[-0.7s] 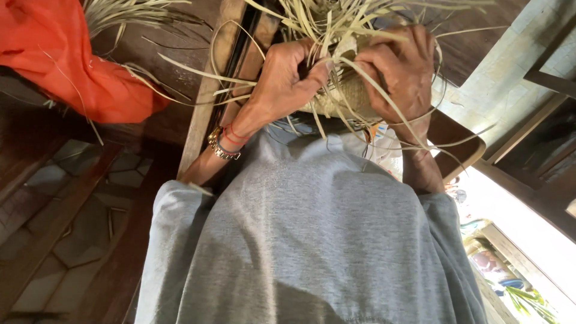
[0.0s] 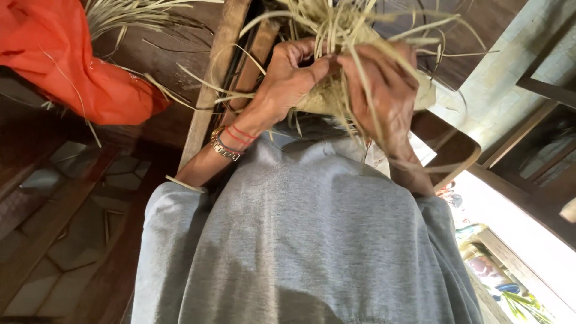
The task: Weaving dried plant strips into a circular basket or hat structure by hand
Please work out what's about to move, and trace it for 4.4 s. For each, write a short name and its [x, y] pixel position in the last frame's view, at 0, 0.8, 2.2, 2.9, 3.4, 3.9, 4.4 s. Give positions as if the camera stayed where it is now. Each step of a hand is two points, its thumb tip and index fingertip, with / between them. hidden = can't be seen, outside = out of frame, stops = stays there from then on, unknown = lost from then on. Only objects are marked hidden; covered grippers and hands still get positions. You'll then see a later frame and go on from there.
partly woven straw basket with loose strips: [349, 65] [349, 61] [345, 71] [354, 75] [348, 81] [341, 78] [357, 73]
left hand: [336, 59]/[343, 58] [341, 50]/[332, 56] [337, 63]/[328, 73] [348, 57]/[339, 72] [334, 75]/[328, 71] [322, 66]/[323, 81] [325, 59]/[316, 65]
right hand: [345, 62]/[346, 56] [356, 51]/[359, 32] [351, 66]/[354, 65] [401, 139]/[408, 131] [411, 65]/[402, 61] [377, 72]/[361, 68] [333, 108]/[341, 97]

